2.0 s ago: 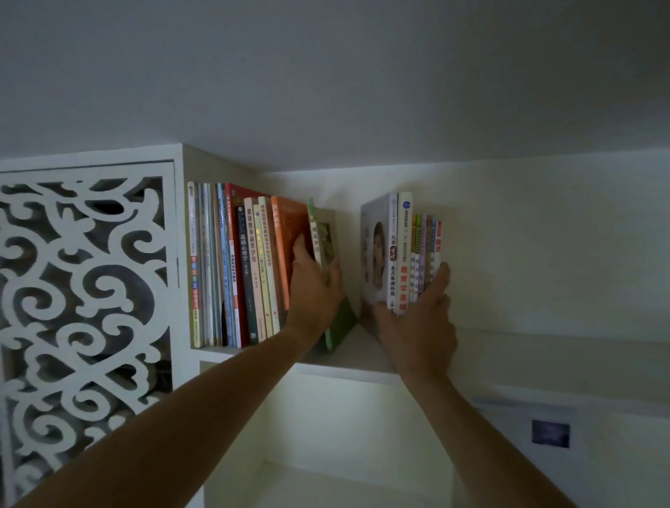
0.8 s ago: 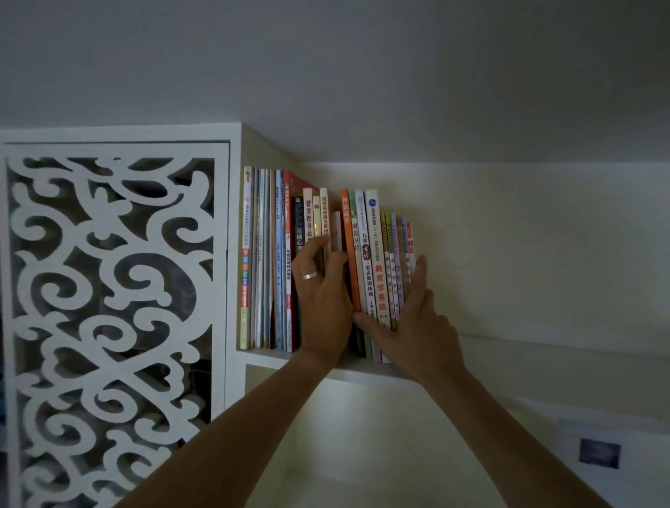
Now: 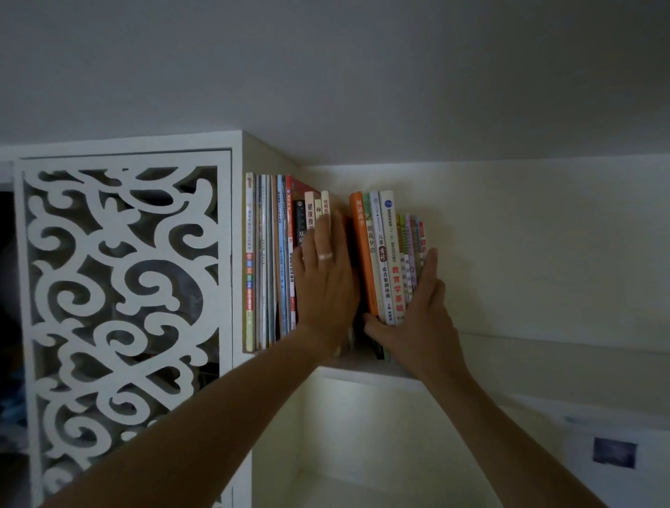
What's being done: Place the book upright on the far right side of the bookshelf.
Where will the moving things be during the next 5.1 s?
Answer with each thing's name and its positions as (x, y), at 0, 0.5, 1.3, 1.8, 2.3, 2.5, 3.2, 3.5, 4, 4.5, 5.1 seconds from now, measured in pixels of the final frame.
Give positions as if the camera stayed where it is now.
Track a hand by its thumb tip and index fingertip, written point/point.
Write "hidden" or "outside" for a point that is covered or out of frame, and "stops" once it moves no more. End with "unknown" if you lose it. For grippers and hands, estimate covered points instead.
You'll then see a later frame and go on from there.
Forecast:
green illustrated children's book: hidden hidden (355, 203) (409, 250) (407, 268) (424, 281) (446, 228) (453, 289) (438, 291) (452, 280) (462, 280)
thin yellow book: hidden hidden hidden hidden hidden hidden (411, 205) (436, 289) (424, 290) (425, 289) (439, 279)
thin white book with red-topped spine: (425, 272) (423, 273) (413, 273) hidden hidden hidden hidden (427, 293) stops
bunch of thin colorful books: (410, 274) (412, 272) (399, 277) (418, 302) stops
green book with green-and-white spine: (374, 269) (378, 262) hidden hidden hidden (375, 229) stops
orange book: (364, 267) (361, 257) hidden hidden (352, 236) stops
left hand: (357, 255)/(336, 218) (355, 233)/(349, 213) (363, 210)/(356, 210) (442, 276)/(461, 266) (454, 350)/(445, 315) (458, 276)/(456, 253) (424, 209)/(410, 219) (422, 251)/(413, 247) (397, 285)/(408, 253) (396, 285)/(404, 252) (397, 289)/(402, 256)
right hand: (359, 319)/(433, 251) (357, 313)/(432, 249) (378, 290)/(419, 254) (457, 268)/(425, 275) (443, 293)/(437, 287) (455, 285)/(449, 256) (431, 266)/(412, 240) (434, 305)/(426, 270) (423, 310)/(420, 284) (464, 289)/(448, 282) (449, 307)/(448, 293)

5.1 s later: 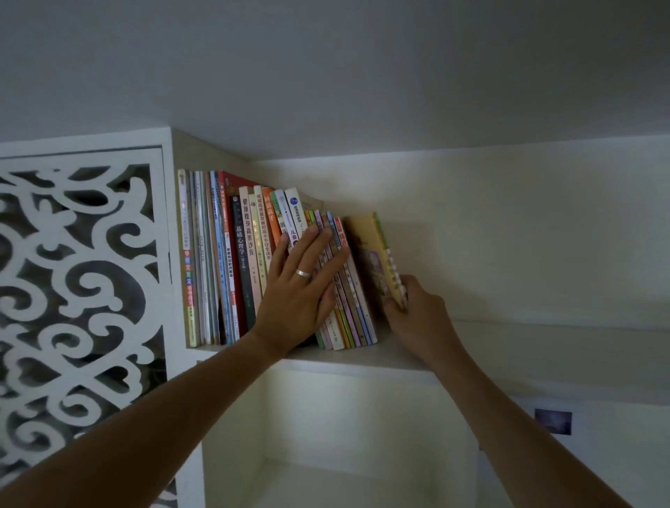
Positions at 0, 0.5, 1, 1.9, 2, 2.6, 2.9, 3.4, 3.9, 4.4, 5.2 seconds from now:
green illustrated children's book: (390, 267) (419, 265) (408, 266) (365, 312) (365, 312) (365, 312) (365, 312) (343, 266) (338, 264) (333, 262) (337, 269)
thin yellow book: (375, 267) (400, 269) (388, 264) (360, 313) (360, 313) (360, 313) (360, 313) (341, 267) (335, 264) (329, 262) (332, 269)
thin white book with red-topped spine: (357, 281) (360, 285) (360, 285) (382, 254) (383, 258) (366, 279) (362, 277) (359, 265) (351, 263) (342, 261) (344, 267)
bunch of thin colorful books: (341, 283) (341, 283) (341, 283) (341, 283) (341, 283) (341, 283) (341, 283) (324, 268) (317, 265) stops
thick white book with red title: (314, 268) (314, 268) (314, 268) (314, 268) (314, 268) (314, 268) (314, 268) (312, 269) (306, 268) (297, 268) (299, 268)
white book with baby photo: (300, 264) (300, 264) (300, 264) (300, 264) (300, 264) (300, 264) (300, 264) (294, 264) (289, 264) (282, 263) (287, 265)
green book with green-and-white spine: (281, 220) (281, 220) (281, 220) (281, 220) (281, 220) (281, 220) (281, 220) (281, 220) (244, 243) (227, 237) (248, 245)
orange book: (273, 225) (273, 225) (273, 225) (273, 225) (273, 225) (273, 225) (273, 225) (273, 225) (262, 239) (264, 236) (275, 263)
left hand: (334, 279)/(340, 246) (352, 308)/(356, 279) (325, 265)/(345, 268) (354, 235)/(380, 233) (352, 241)/(378, 237) (341, 291)/(357, 269) (314, 282)/(317, 238) (289, 265)/(272, 227) (284, 262)/(276, 227) (282, 262)/(271, 227) (259, 212)/(251, 189)
right hand: (387, 294)/(389, 280) (398, 285)/(404, 284) (392, 284)/(401, 290) (453, 278)/(413, 285) (447, 286)/(421, 287) (354, 311)/(367, 297) (331, 317)/(362, 294) (302, 327)/(361, 254) (281, 319)/(356, 255) (276, 337)/(341, 252) (278, 336)/(342, 256)

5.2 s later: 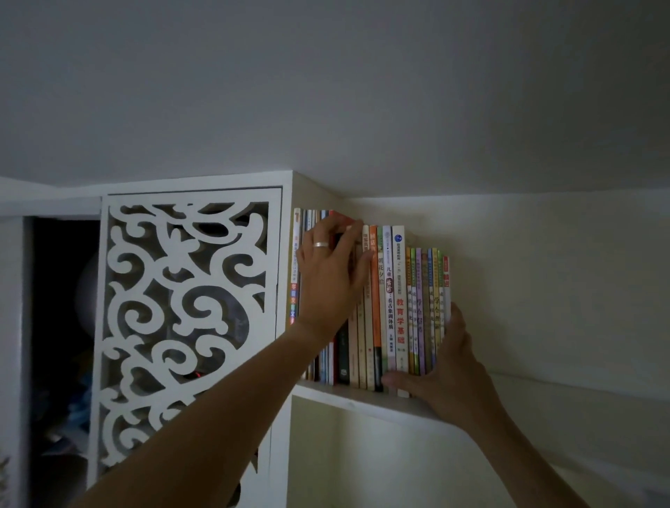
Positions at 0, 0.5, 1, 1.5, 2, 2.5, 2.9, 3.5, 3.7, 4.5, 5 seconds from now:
green illustrated children's book: (441, 312) (441, 312) (441, 312) (441, 312) (441, 312) (441, 312) (455, 305) (492, 303) (486, 306) (446, 315) (445, 317)
thin yellow book: (437, 312) (437, 312) (437, 312) (437, 312) (437, 312) (437, 312) (451, 305) (488, 303) (482, 306) (442, 315) (441, 317)
thin white book with red-topped spine: (447, 309) (447, 309) (447, 309) (447, 309) (447, 309) (447, 309) (461, 305) (496, 306) (492, 306) (453, 315) (452, 316)
cream-yellow paperback: (361, 314) (360, 311) (354, 305) (360, 316) (357, 323) (408, 336) (415, 331) (431, 323) (415, 321) (407, 312) (408, 316)
bunch of thin colorful books: (421, 312) (421, 312) (421, 312) (421, 312) (421, 312) (421, 312) (437, 309) (471, 311) (466, 308) (426, 314) (425, 314)
left hand: (366, 251)/(358, 228) (369, 244)/(354, 232) (368, 272)/(364, 275) (371, 289)/(362, 257) (358, 298)/(365, 293) (406, 299)/(401, 252) (413, 298)/(408, 254) (431, 291)/(423, 261) (425, 294)/(402, 263) (408, 308)/(393, 267) (379, 300)/(366, 270)
right hand: (379, 382)/(444, 300) (382, 379)/(447, 300) (380, 378)/(451, 301) (379, 377)/(452, 304) (378, 364)/(448, 302) (411, 329)/(454, 299) (403, 343)/(468, 289) (429, 333)/(506, 294) (429, 338)/(502, 295) (401, 371)/(454, 292) (402, 369)/(461, 291)

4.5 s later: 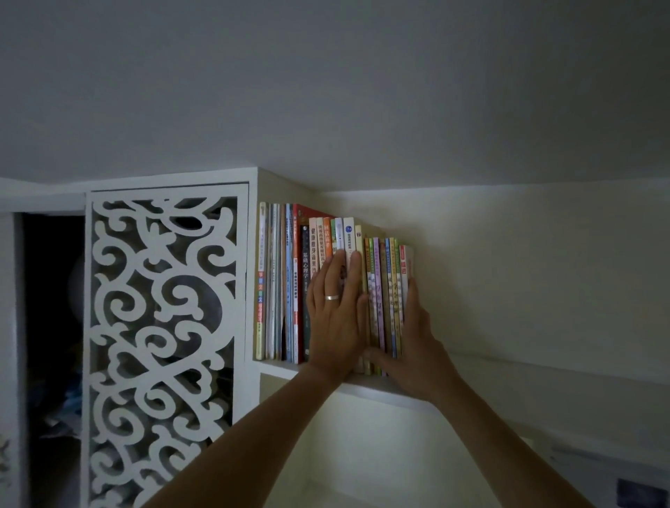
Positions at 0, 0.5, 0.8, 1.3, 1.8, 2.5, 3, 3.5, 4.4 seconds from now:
green illustrated children's book: (399, 299) (398, 301) (398, 301) (398, 301) (398, 301) (398, 301) (421, 294) (429, 290) (439, 292)
thin yellow book: (395, 299) (394, 301) (394, 301) (394, 301) (394, 301) (394, 301) (416, 294) (425, 290) (435, 292)
thin white book with red-topped spine: (406, 299) (406, 300) (406, 300) (406, 300) (406, 300) (406, 300) (428, 294) (435, 290) (444, 290)
cream-yellow paperback: (362, 296) (363, 300) (363, 300) (363, 300) (363, 300) (363, 300) (383, 295) (396, 293) (405, 301)
green book with black spine: (306, 288) (306, 288) (304, 299) (296, 295) (305, 306) (290, 314) (323, 319) (367, 304) (381, 303)
bunch of thin colorful books: (380, 297) (379, 298) (379, 298) (379, 298) (379, 298) (379, 298) (403, 295) (413, 291) (422, 294)
thick white book with red title: (352, 272) (352, 272) (352, 272) (352, 272) (352, 272) (352, 272) (352, 272) (352, 272) (351, 288)
white book with baby photo: (340, 246) (340, 246) (340, 246) (340, 246) (340, 246) (340, 246) (340, 246) (340, 246) (341, 281)
green book with green-and-white spine: (334, 241) (334, 241) (334, 241) (334, 241) (334, 241) (334, 241) hidden hidden (332, 278)
orange book: (328, 246) (328, 246) (328, 246) (328, 246) (328, 246) (328, 246) (328, 246) (328, 246) (327, 279)
left hand: (362, 292)/(350, 256) (337, 285)/(327, 258) (312, 247)/(304, 216) (311, 246)/(299, 227) (322, 268)/(304, 255) (292, 273)/(291, 237) (314, 280)/(305, 234) (369, 269)/(365, 250) (367, 250)/(408, 265)
right hand: (357, 349)/(407, 278) (358, 348)/(412, 277) (355, 347)/(404, 279) (357, 346)/(409, 277) (354, 347)/(409, 279) (361, 327)/(406, 272) (376, 337)/(432, 278) (384, 323)/(446, 283) (388, 319)/(451, 277)

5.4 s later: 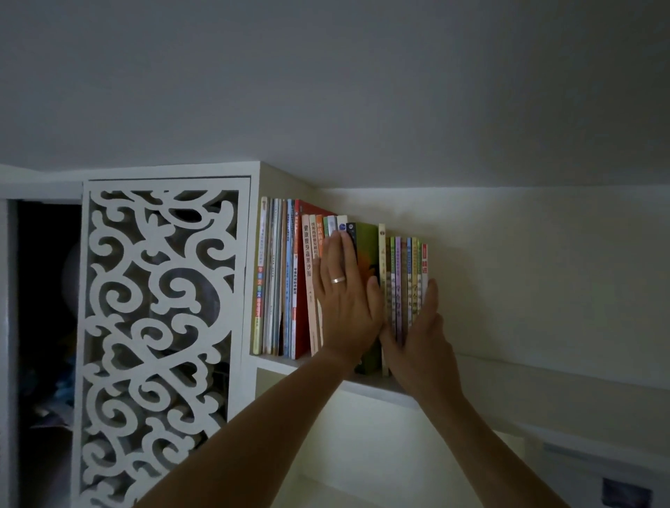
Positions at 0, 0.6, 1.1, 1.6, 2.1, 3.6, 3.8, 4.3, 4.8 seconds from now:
green illustrated children's book: (420, 293) (399, 295) (391, 296) stops
thin yellow book: (416, 293) (395, 295) (387, 296) stops
thin white book with red-topped spine: (425, 293) (406, 295) (397, 297) stops
cream-yellow paperback: (383, 295) (365, 295) (356, 295) stops
green book with black spine: (360, 295) (356, 296) (346, 294) stops
bunch of thin colorful books: (401, 293) (380, 295) (374, 295) stops
green book with green-and-white spine: (326, 230) (323, 231) (316, 277) stops
orange book: (319, 241) (317, 244) (311, 276) stops
left hand: (369, 273)/(343, 236) (363, 285)/(345, 246) (356, 288)/(342, 248) (319, 286)/(299, 254) (324, 307)/(289, 260) (330, 312)/(299, 265) (331, 312)/(300, 264) (366, 316)/(377, 281) (365, 315)/(371, 286)
right hand: (374, 322)/(432, 280) (366, 322)/(412, 276) (347, 352)/(402, 275) (344, 359)/(406, 278) (338, 355)/(408, 278) (338, 350)/(402, 273) (381, 309)/(402, 278) (372, 308)/(400, 281) (366, 320)/(402, 280)

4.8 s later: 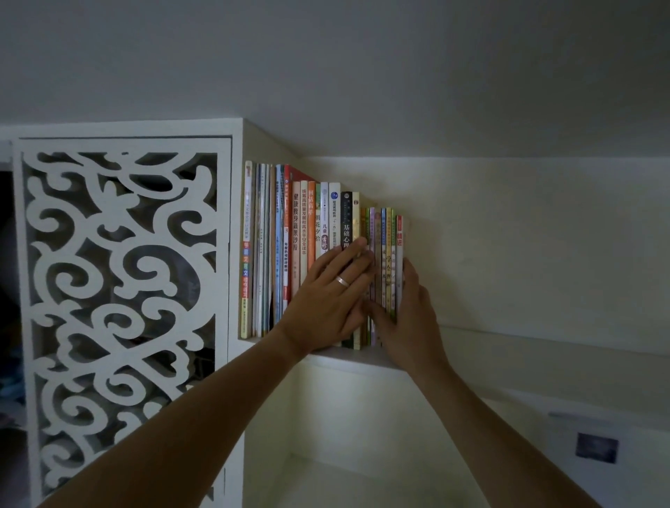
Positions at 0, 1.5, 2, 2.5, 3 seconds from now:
left hand: (365, 292)/(369, 261) (363, 297)/(375, 257) (360, 288)/(355, 241) (313, 263)/(284, 224) (310, 262)/(280, 225)
right hand: (365, 297)/(402, 255) (379, 335)/(406, 261) (370, 341)/(407, 262) (359, 339)/(405, 259) (367, 335)/(404, 261)

